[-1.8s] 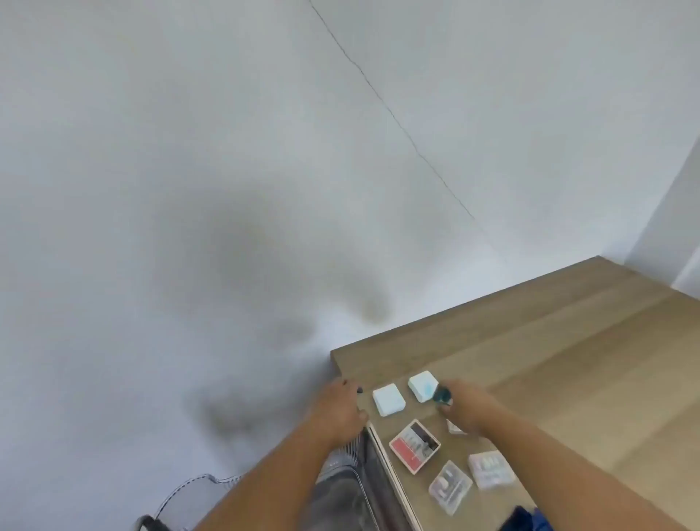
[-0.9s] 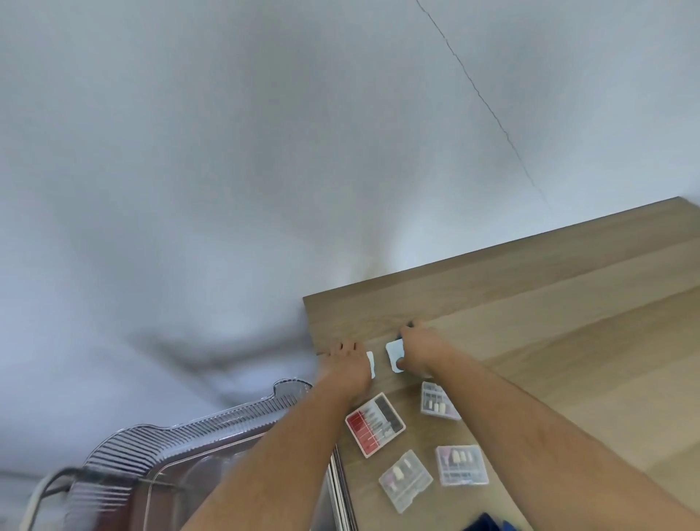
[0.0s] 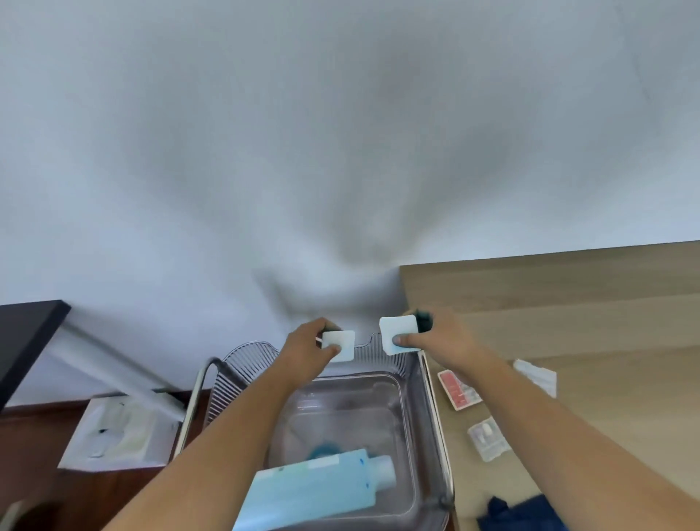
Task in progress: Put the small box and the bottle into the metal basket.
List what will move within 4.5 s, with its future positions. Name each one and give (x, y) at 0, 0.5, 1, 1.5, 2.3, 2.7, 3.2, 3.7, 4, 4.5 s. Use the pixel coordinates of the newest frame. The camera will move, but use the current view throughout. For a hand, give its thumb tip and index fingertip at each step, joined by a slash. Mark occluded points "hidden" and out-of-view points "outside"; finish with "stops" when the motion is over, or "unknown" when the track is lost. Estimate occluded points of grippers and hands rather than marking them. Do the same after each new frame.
small white square box: (338, 346) (282, 398) (272, 404) (271, 395) (264, 393) stops
small white square box with blue smudge: (398, 334) (333, 393) (309, 398) (299, 391) (284, 390) stops
small red and black box: (459, 388) (459, 388) (459, 388) (459, 388) (459, 388) (459, 388) (474, 383) (373, 358) (317, 387) (326, 392)
small clear plastic box: (522, 381) (522, 381) (522, 381) (522, 381) (522, 381) (522, 381) (521, 379) (447, 361) (355, 381) (352, 391)
left hand: (334, 346)/(340, 337) (279, 399)/(278, 383) (270, 402)/(265, 381) (270, 408)/(269, 379) (276, 404)/(272, 370) (436, 380)/(438, 342) (474, 398)/(467, 358) (385, 386)/(383, 334) (321, 407)/(319, 366) (323, 408)/(330, 371)
right hand: (395, 344)/(396, 328) (329, 402)/(335, 387) (304, 404)/(314, 379) (300, 406)/(303, 369) (303, 396)/(303, 367) (496, 389)/(496, 356) (517, 393)/(516, 360) (438, 380)/(438, 342) (361, 394)/(357, 359) (362, 398)/(352, 371)

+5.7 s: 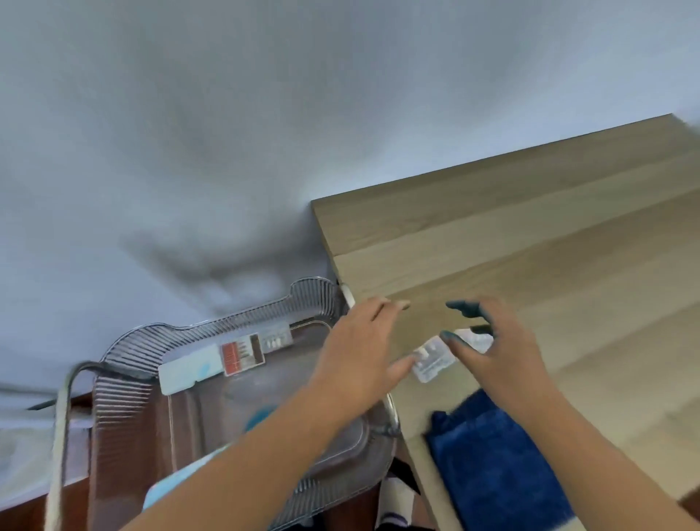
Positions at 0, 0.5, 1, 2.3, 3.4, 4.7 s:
small clear plastic box: (433, 358) (447, 344) (263, 345) (245, 344) (233, 351) (233, 351)
small clear plastic box: (475, 340) (484, 344) (352, 354) (270, 335) (269, 335) hidden
light blue bottle with white cap: (188, 478) (188, 478) (188, 478) (188, 478) (261, 454) (259, 411)
left hand: (421, 353)/(409, 296) (454, 357)/(437, 329) (277, 363)/(260, 325) (245, 360)/(234, 329) (251, 481)/(246, 423) (252, 458)/(213, 402)
right hand: (440, 336)/(442, 306) (478, 360)/(472, 327) (342, 389)/(329, 328) (280, 341)/(270, 315) (339, 421)/(326, 399) (264, 442)/(251, 370)

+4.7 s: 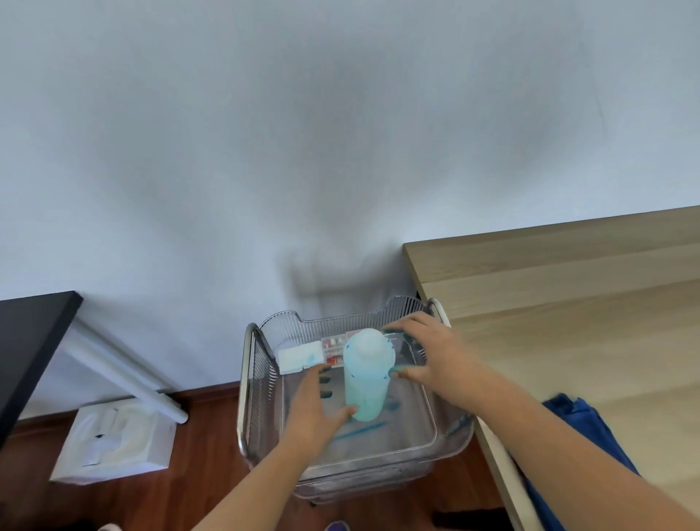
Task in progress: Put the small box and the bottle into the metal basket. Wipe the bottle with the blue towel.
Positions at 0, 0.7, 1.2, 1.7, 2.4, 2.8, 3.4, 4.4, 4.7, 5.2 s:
dark blue towel: (580, 449) (546, 448) (564, 441) (502, 426) (426, 416) (397, 384) (391, 381) (378, 376) (371, 383) (370, 384)
left hand: (359, 410)/(333, 366) outside/(570, 494) (618, 480)/(615, 468) (530, 416)/(526, 445) (401, 413)/(406, 429) (364, 410)/(364, 409) (379, 355)/(367, 335) stops
right hand: (387, 374)/(380, 327) outside/(581, 500) (614, 516)/(611, 476) (559, 456)/(551, 458) (471, 430)/(472, 431) (410, 373)/(409, 375) (394, 354)/(415, 339) (391, 333)/(369, 330) (389, 351)/(383, 331) (389, 357)/(385, 334)

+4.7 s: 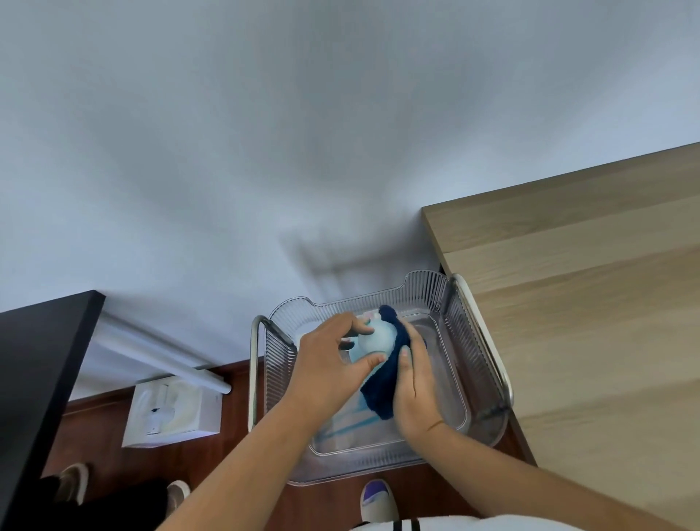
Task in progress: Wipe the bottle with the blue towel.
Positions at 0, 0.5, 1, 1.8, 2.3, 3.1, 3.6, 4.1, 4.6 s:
light blue bottle with white cap: (373, 353) (374, 351) (379, 361) (378, 365) (378, 366) (370, 350) (371, 352) (372, 359) (377, 363)
dark blue towel: (388, 367) (388, 367) (418, 364) (460, 370) (422, 371) (386, 379) (382, 378) (395, 359) (446, 362)
left hand: (386, 355)/(376, 334) (383, 353)/(371, 333) (385, 359)/(376, 328) (391, 370)/(382, 321) (386, 364)/(379, 320) (384, 362)/(376, 318) (382, 359)/(375, 317) (382, 361)/(375, 319) (392, 350)/(372, 321)
right hand: (398, 342)/(391, 319) (398, 350)/(394, 323) (441, 323)/(418, 338) (486, 331)/(459, 340) (433, 338)/(410, 340) (393, 358)/(393, 327) (403, 348)/(397, 327) (411, 325)/(391, 331) (474, 324)/(460, 316)

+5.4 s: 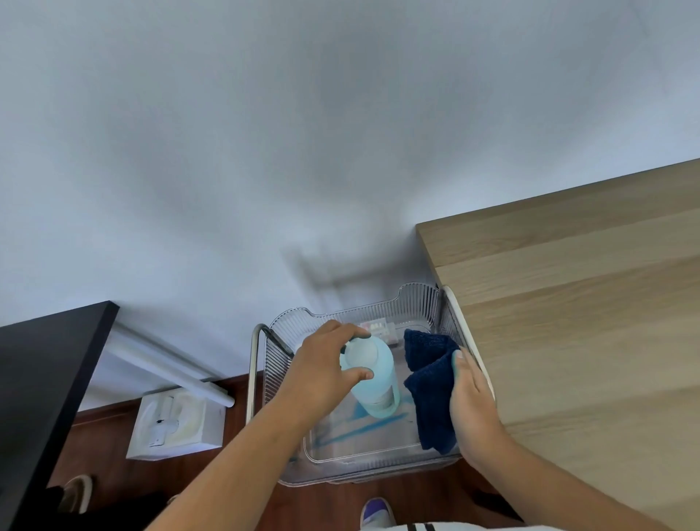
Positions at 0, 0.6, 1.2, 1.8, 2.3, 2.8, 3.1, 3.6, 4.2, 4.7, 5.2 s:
light blue bottle with white cap: (373, 376) (362, 364) (358, 370) (362, 370) (371, 375) (375, 379) (377, 379) (363, 373) (366, 370) (365, 369) (368, 378)
dark blue towel: (432, 388) (382, 377) (373, 369) (381, 369) (416, 384) (447, 393) (424, 385) (380, 382) (385, 382) (382, 380) (389, 397)
left hand: (376, 373)/(372, 335) (374, 375)/(367, 339) (370, 371)/(363, 338) (372, 369)/(364, 339) (381, 377)/(371, 338) (364, 382)/(374, 342) (377, 379)/(365, 342) (377, 378)/(364, 350) (373, 375)/(358, 348) (374, 374)/(358, 345) (379, 413)/(347, 366)
right hand: (456, 351)/(442, 341) (382, 377)/(379, 342) (378, 350)/(366, 332) (382, 350)/(369, 331) (430, 354)/(411, 351) (463, 364)/(449, 355) (438, 354)/(422, 346) (384, 364)/(372, 337) (390, 379)/(387, 342) (385, 368)/(381, 338) (396, 367)/(380, 348)

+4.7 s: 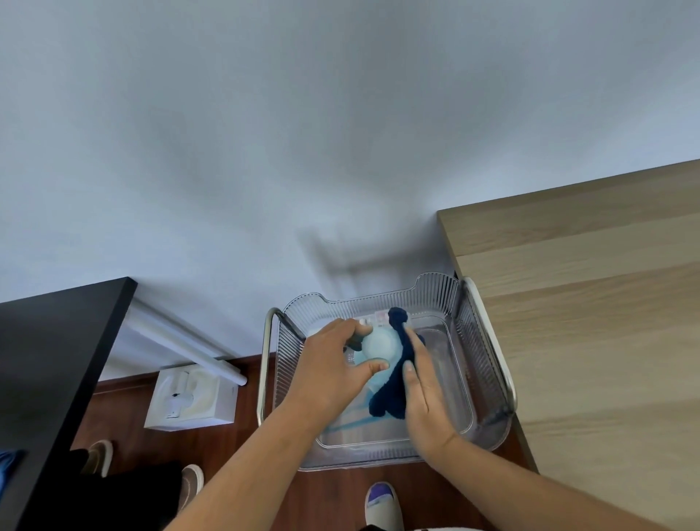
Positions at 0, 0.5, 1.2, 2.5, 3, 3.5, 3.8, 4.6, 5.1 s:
light blue bottle with white cap: (381, 357) (383, 366) (354, 312) hidden (313, 225) (309, 198) (337, 193) (298, 141) (323, 167)
dark blue towel: (397, 369) (403, 386) (372, 308) hidden (344, 222) (346, 208) (340, 72) (325, 67) (343, 15)
left hand: (389, 362)/(374, 332) (392, 402)/(361, 353) (326, 258)/(329, 237) unknown
right hand: (401, 357)/(398, 326) (411, 356)/(396, 336) (364, 298)/(381, 231) unknown

